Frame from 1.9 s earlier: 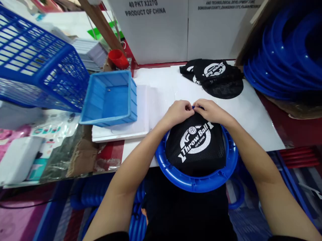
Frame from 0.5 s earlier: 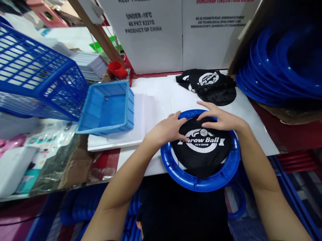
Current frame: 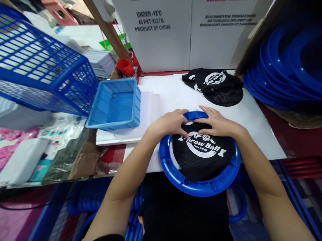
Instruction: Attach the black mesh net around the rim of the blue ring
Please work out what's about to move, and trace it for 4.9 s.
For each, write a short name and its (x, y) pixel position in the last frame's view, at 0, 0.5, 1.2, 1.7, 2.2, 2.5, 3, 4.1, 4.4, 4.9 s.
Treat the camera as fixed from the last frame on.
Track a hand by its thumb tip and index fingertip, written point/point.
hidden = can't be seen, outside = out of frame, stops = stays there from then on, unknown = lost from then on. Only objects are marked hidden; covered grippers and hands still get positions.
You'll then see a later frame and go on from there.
blue plastic ring: (200, 153) (199, 155) (196, 160) (192, 162) (193, 162) (192, 163) (192, 164) (190, 166) stops
black mesh net with Throw Ball logo: (202, 150) (201, 151) (197, 153) (195, 155) (195, 155) (195, 156) (194, 158) (192, 160) stops
left hand: (187, 138)/(183, 130) (182, 123)/(180, 123) (177, 124)/(178, 126) (179, 124)/(181, 124) (178, 124)/(181, 124) (178, 124)/(181, 124) (191, 126)/(192, 124) (182, 127)/(183, 127) (181, 127)/(183, 128) (182, 128)/(190, 131)
right hand: (199, 133)/(192, 123) (197, 133)/(192, 125) (198, 121)/(200, 122) (197, 122)/(200, 124) (197, 125)/(202, 127) (202, 132)/(205, 129) (197, 126)/(199, 127) (194, 123)/(196, 126) stops

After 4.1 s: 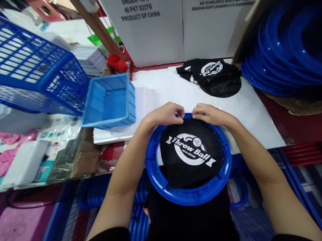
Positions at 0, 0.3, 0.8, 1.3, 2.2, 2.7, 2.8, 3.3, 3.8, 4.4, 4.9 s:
blue plastic ring: (189, 159) (187, 159) (187, 159) (188, 159) (187, 158) (197, 144) (199, 140) (198, 140) (199, 141) (196, 140) (193, 139)
black mesh net with Throw Ball logo: (191, 153) (189, 153) (189, 153) (189, 152) (189, 152) (198, 139) (201, 136) (200, 136) (200, 136) (198, 135) (195, 134)
left hand: (179, 121)/(180, 121) (178, 121)/(180, 122) (179, 122)/(188, 124) (179, 121)/(186, 124) (177, 121)/(183, 126) (180, 112)/(183, 112) (180, 112)/(179, 112) (189, 112)/(183, 115) (184, 111)/(186, 112) (188, 110)/(186, 107) (186, 106)/(184, 109)
right hand: (191, 117)/(194, 119) (190, 117)/(193, 120) (190, 116)/(192, 120) (189, 116)/(191, 119) (189, 117)/(191, 120) (210, 111)/(215, 115) (215, 106)/(220, 110) (201, 119)/(196, 111) (201, 122)/(202, 119) (200, 116)/(199, 113) (197, 109)/(196, 109)

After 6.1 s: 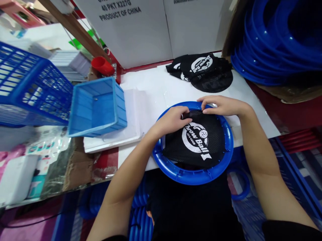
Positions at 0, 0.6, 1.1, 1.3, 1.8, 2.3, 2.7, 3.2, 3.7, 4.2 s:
left hand: (189, 119)/(185, 119) (195, 105)/(195, 109) (188, 105)/(190, 107) (186, 104)/(189, 107) (187, 104)/(189, 107) (186, 104)/(189, 107) (187, 105)/(189, 108) (184, 104)/(185, 107) (185, 127)/(185, 115) (178, 119)/(182, 114)
right hand: (202, 113)/(203, 113) (202, 111)/(204, 109) (198, 106)/(199, 107) (198, 106)/(199, 106) (197, 106)/(198, 105) (195, 105)/(197, 106) (195, 104)/(195, 106) (191, 108)/(187, 108) (202, 110)/(201, 112) (184, 120)/(180, 116)

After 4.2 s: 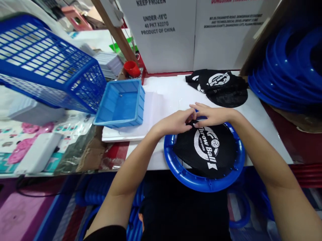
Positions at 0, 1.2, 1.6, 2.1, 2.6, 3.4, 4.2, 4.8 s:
blue plastic ring: (204, 149) (201, 150) (201, 150) (199, 149) (197, 158) (200, 164) stops
black mesh net with Throw Ball logo: (205, 146) (203, 145) (203, 145) (202, 144) (199, 153) (202, 159) (204, 157) (202, 155)
left hand: (188, 126)/(193, 122) (186, 122)/(194, 121) (185, 123)/(192, 124) (197, 122)/(199, 119) (192, 133)/(191, 125) (195, 133)/(193, 128) (188, 127)/(184, 126) (184, 124)/(184, 124)
right hand: (194, 128)/(190, 124) (191, 112)/(192, 115) (195, 114)/(196, 116) (208, 117)/(208, 119) (201, 132)/(191, 127) (200, 134)/(201, 133) (197, 127)/(201, 127) (193, 121)/(195, 119)

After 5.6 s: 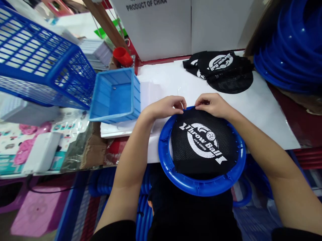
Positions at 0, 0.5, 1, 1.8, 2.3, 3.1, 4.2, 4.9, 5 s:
blue plastic ring: (202, 151) (200, 150) (197, 148) (196, 148) (196, 148) (196, 148) (200, 134) (205, 152) (205, 152)
black mesh net with Throw Ball logo: (203, 143) (201, 143) (198, 142) (197, 142) (197, 142) (198, 143) (201, 130) (207, 150) (207, 150)
left hand: (181, 113)/(184, 111) (178, 112)/(184, 113) (181, 109)/(185, 112) (183, 110)/(187, 111) (181, 110)/(189, 112) (191, 112)/(192, 116) (192, 110)/(182, 109) (197, 131)/(186, 128) (196, 132)/(188, 128)
right hand: (193, 108)/(195, 108) (194, 109)/(195, 109) (194, 107)/(194, 109) (189, 109)/(192, 111) (191, 109)/(192, 110) (199, 109)/(194, 110) (215, 110)/(220, 113) (204, 126)/(204, 124) (204, 126)/(210, 124)

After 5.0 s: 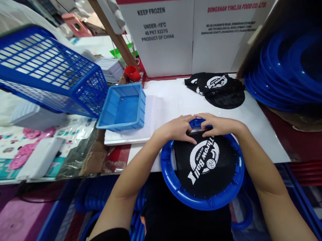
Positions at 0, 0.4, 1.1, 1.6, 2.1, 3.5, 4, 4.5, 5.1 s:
blue plastic ring: (203, 163) (201, 162) (200, 159) (196, 159) (195, 159) (191, 158) (191, 158) (192, 158) (192, 165)
black mesh net with Throw Ball logo: (205, 161) (203, 158) (202, 155) (198, 155) (197, 156) (193, 154) (193, 155) (193, 154) (194, 162)
left hand: (195, 143)/(187, 139) (189, 131)/(184, 131) (187, 125)/(184, 127) (186, 124)/(181, 127) (180, 129)/(178, 130) (179, 121)/(178, 124) (180, 121)/(177, 124) (186, 134)/(189, 128) (187, 135)/(189, 126)
right hand: (202, 137)/(207, 135) (204, 129)/(207, 129) (205, 125)/(208, 126) (205, 126)/(209, 126) (204, 127)/(210, 128) (204, 127)/(208, 129) (203, 127)/(207, 130) (197, 129)/(191, 128) (195, 134)/(194, 134)

